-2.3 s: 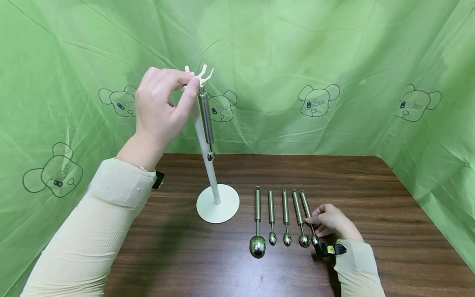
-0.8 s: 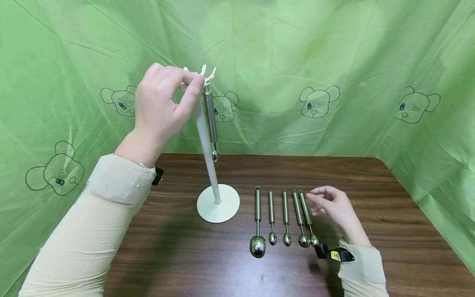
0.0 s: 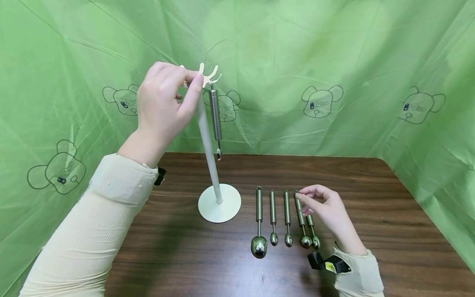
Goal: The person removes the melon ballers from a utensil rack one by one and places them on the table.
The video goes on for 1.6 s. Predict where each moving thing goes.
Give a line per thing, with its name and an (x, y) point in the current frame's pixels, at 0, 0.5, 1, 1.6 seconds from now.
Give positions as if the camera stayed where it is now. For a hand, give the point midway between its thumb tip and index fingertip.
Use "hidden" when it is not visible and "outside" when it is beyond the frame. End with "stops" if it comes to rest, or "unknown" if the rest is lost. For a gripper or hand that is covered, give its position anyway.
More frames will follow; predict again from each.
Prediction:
right hand: (298, 197) (283, 192) (264, 163) (246, 138)

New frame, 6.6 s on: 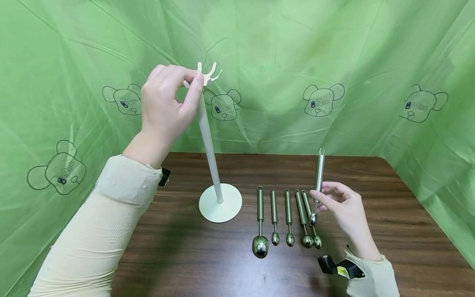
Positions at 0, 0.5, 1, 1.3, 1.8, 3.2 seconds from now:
small steel melon baller: (318, 185) (326, 197) (327, 208) (325, 212) (324, 216) (320, 218)
right hand: (316, 192) (324, 199) (326, 212) (324, 215) (322, 219) (322, 219)

